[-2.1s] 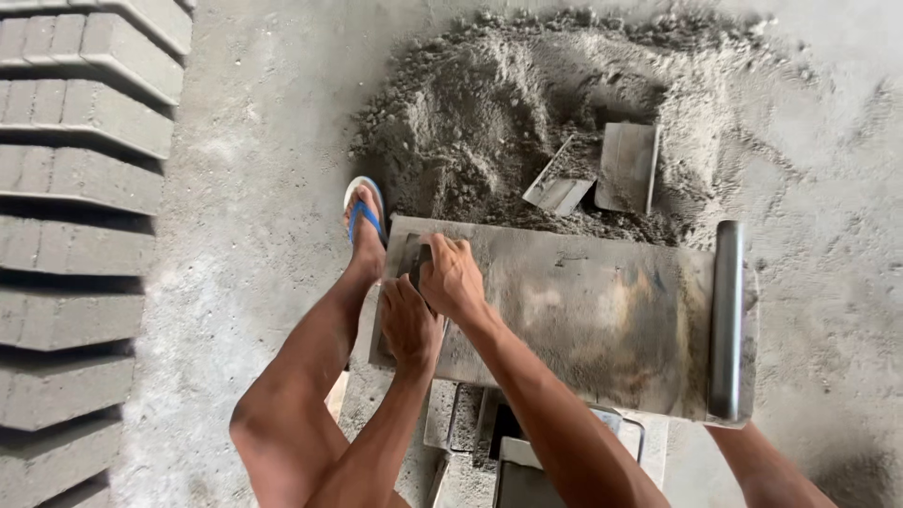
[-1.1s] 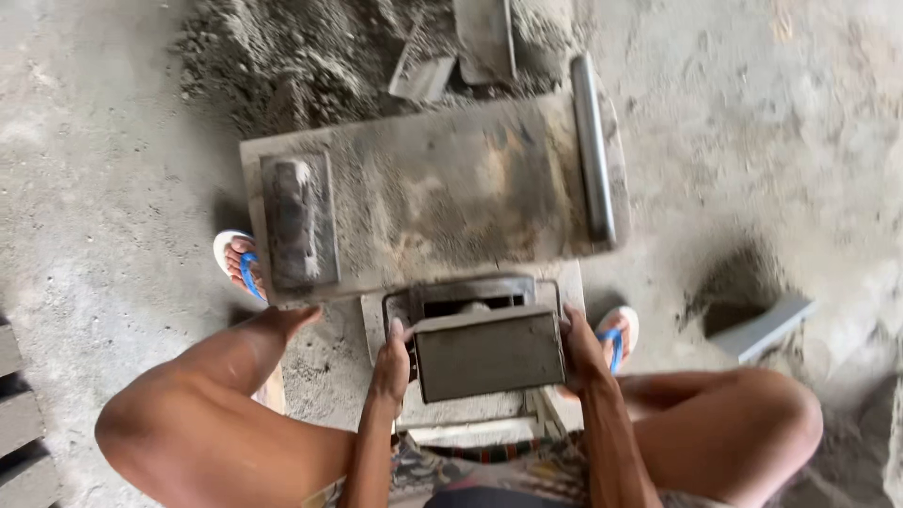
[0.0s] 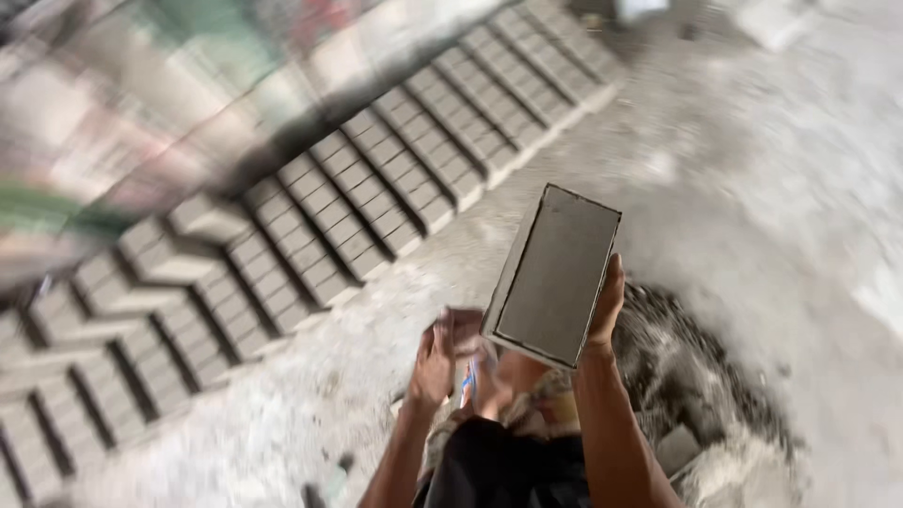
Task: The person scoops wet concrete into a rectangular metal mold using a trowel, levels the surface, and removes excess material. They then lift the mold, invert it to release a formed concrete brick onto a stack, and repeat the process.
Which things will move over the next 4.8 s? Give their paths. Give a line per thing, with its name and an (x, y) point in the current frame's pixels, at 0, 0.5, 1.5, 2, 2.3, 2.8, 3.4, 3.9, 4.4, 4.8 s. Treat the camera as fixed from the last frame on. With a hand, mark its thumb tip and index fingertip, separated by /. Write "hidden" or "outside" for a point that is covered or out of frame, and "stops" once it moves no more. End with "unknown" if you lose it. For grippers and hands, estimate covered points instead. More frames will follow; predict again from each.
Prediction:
gray concrete brick: (555, 277) (255, 218) (223, 250) (223, 239) (226, 238) (222, 237) hidden hidden hidden hidden
dark rectangular base plate: hidden hidden (256, 280) (250, 260) (253, 259) (244, 266) (145, 350) outside outside outside
left hand: (441, 316)/(478, 317) (186, 237)/(192, 207) (195, 260)/(201, 252) (197, 242)/(206, 240) (197, 243)/(211, 245) (202, 270)/(219, 268) (101, 400)/(126, 388) outside outside outside
right hand: (613, 268)/(579, 252) (280, 184)/(258, 193) (246, 239)/(248, 236) (241, 230)/(243, 228) (243, 233)/(244, 232) (236, 250)/(236, 252) (81, 330)/(102, 319) outside outside outside

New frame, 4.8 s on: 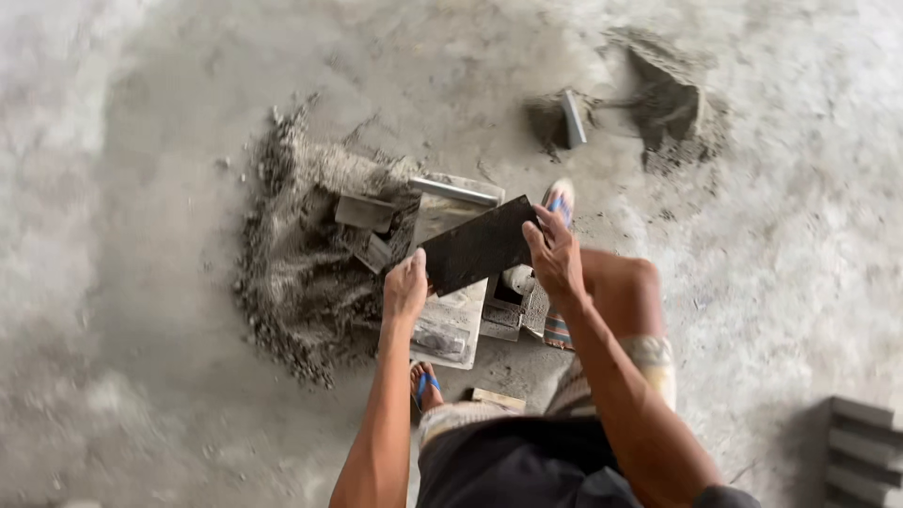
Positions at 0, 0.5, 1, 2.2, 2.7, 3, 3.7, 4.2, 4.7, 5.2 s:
dark rectangular base plate: (480, 246) (472, 248) (441, 247) (448, 261) (448, 261) (448, 261) hidden hidden hidden hidden
rectangular metal mold: (511, 294) (511, 294) (511, 294) (511, 294) (511, 283) (522, 288) (451, 262) stops
small metal scraper: (367, 250) (367, 250) (367, 250) (367, 250) (367, 250) (367, 250) (367, 250) (367, 250) (361, 244) (267, 295)
wide metal scraper: (364, 213) (364, 213) (364, 213) (364, 213) (364, 213) (364, 213) (364, 213) (364, 213) (354, 210) (273, 188)
left hand: (423, 254)/(420, 262) (464, 265)/(453, 284) (442, 259)/(424, 277) (485, 303)/(490, 307) (490, 320)/(492, 329) (499, 328)/(499, 331) (427, 313)/(435, 315) (366, 270)/(367, 270) (350, 244)/(352, 249) (272, 290)/(269, 295)
right hand: (525, 230)/(534, 212) (492, 219)/(485, 211) (446, 225)/(439, 211) (507, 245)/(508, 241) (526, 234)/(518, 224) (530, 242)/(536, 239) (459, 202)/(464, 210) (379, 199)/(379, 195) (354, 201)/(363, 199) (284, 185)/(292, 182)

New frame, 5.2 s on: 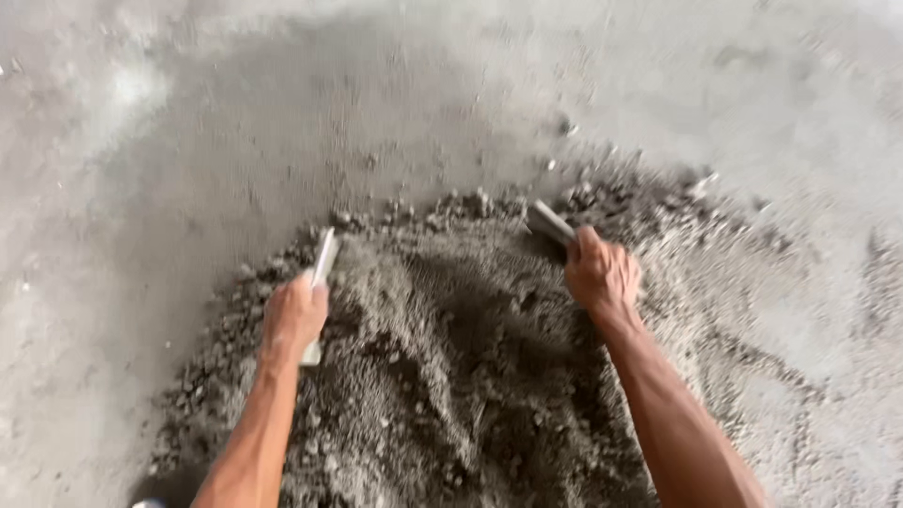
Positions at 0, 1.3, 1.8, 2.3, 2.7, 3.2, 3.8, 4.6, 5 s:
small metal scraper: (319, 294) outside hidden hidden hidden outside outside hidden hidden
wide metal scraper: (556, 233) outside outside hidden hidden outside outside hidden hidden
left hand: (329, 303)/(323, 296) outside outside outside unknown
right hand: (571, 254)/(583, 265) outside outside unknown

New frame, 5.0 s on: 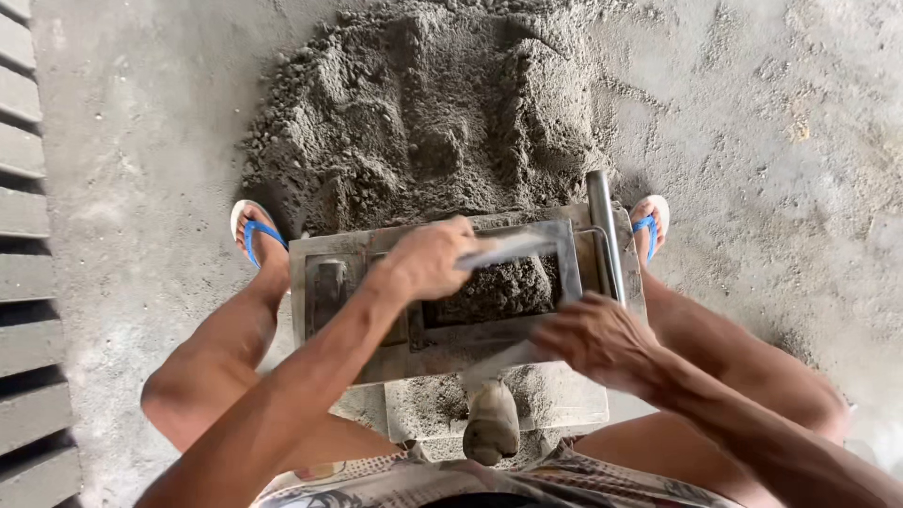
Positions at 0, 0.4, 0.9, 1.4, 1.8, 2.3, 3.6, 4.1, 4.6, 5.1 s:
small metal scraper: (497, 250) (403, 130) (378, 178) (445, 251) (502, 247) (356, 277) (461, 168) stops
wide metal scraper: (508, 358) (516, 183) (458, 210) (528, 243) (506, 354) (643, 289) (526, 166) stops
wooden tamper block with handle: hidden hidden hidden hidden hidden hidden (243, 448) (255, 440) outside (541, 253)
left hand: (461, 270)/(486, 252) (394, 171)/(392, 157) (367, 208)/(358, 193) (455, 309)/(438, 280) (465, 272)/(494, 245) (356, 312)/(347, 288) (210, 285)/(215, 289) (304, 421)/(276, 418) (140, 344)/(92, 302) (545, 288)/(518, 246)
right hand: (561, 339)/(541, 343) (557, 186)/(554, 183) (503, 200)/(491, 206) (566, 281)/(558, 272) (557, 347)/(536, 334) (658, 318)/(660, 336) (255, 224)/(242, 221) (248, 393)/(249, 389) (260, 263)/(219, 227) (599, 251)/(617, 246)

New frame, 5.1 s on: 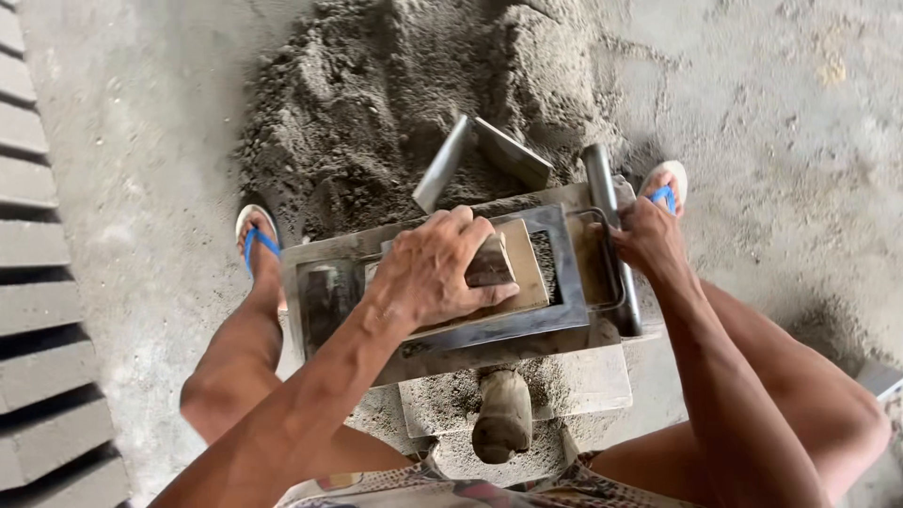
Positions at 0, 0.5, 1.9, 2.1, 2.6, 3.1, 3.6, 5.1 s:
wooden tamper block with handle: (480, 275) (509, 266) (486, 276) (490, 276) (479, 285) (484, 278) (494, 276) (310, 433)
steel pipe: (612, 240) (631, 228) (559, 319) (542, 360) (526, 328) (515, 333) (615, 277) (591, 252)
left hand: (514, 299)/(483, 253) (549, 305)/(517, 260) (453, 344)/(433, 260) (454, 336)/(433, 258) (449, 342)/(431, 259) (449, 345)/(430, 262) (515, 316)/(502, 261) (243, 411)/(211, 400)
right hand: (592, 240)/(612, 232) (615, 223)/(628, 229) (546, 350)/(535, 335) (510, 321)/(505, 357) (501, 322)/(505, 361) (498, 341)/(508, 348) (603, 282)/(617, 305) (183, 472)/(152, 455)

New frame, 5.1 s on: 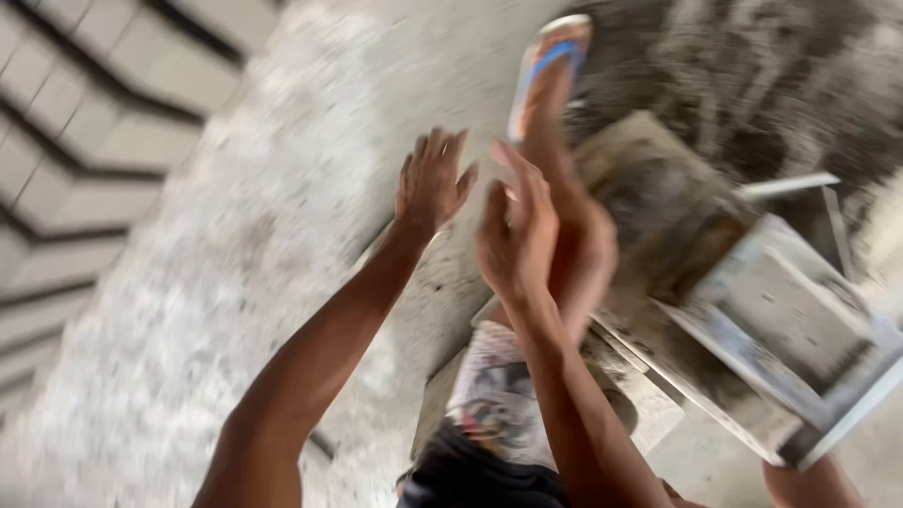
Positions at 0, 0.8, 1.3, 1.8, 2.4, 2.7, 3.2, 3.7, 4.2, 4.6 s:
blue-gray flat scraper: outside outside outside outside outside outside (847, 384) (795, 313) (873, 372) outside
left hand: (485, 181)/(475, 145) (832, 388)/(892, 352) outside outside outside outside (805, 296)/(827, 269) (766, 199)/(805, 173) (786, 282)/(813, 248) (782, 305)/(792, 249)
right hand: (507, 199)/(504, 159) (871, 413)/(897, 377) outside outside outside outside (806, 401)/(810, 403) (796, 321)/(844, 324) (851, 373)/outside (901, 386)/outside

